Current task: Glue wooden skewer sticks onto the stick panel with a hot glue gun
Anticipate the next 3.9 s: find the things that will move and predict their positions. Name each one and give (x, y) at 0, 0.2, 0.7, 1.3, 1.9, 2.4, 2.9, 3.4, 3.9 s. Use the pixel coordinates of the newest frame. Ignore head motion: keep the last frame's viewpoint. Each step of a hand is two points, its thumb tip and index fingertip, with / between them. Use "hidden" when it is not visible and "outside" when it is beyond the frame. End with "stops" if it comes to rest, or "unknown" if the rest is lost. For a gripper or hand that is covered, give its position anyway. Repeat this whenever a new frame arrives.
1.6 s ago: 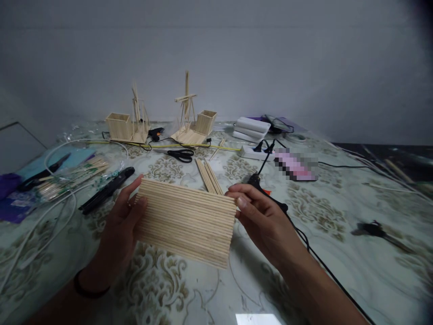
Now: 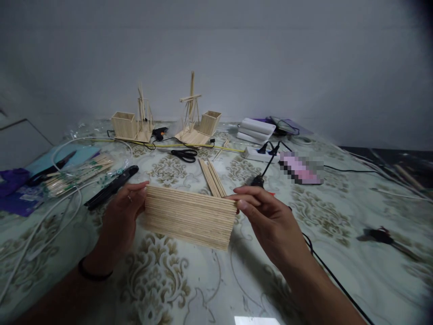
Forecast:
wooden skewer stick panel: (190, 217) (188, 211) (192, 208) (191, 207) (211, 196) (210, 195) (207, 189) (205, 191) (208, 197)
left hand: (150, 187)/(149, 185) (150, 187)/(147, 188) (154, 191)/(153, 193) (154, 190)/(153, 193) (175, 234)/(177, 241) (177, 236)/(190, 237) (180, 240)/(194, 241) (177, 242)/(195, 243) (160, 222)/(176, 214)
right hand: (236, 199)/(232, 193) (232, 202)/(229, 195) (235, 203)/(231, 199) (233, 200)/(232, 202) (268, 182)/(259, 178) (265, 184)/(261, 175) (252, 188)/(258, 176) (251, 187)/(256, 173) (247, 189)/(245, 182)

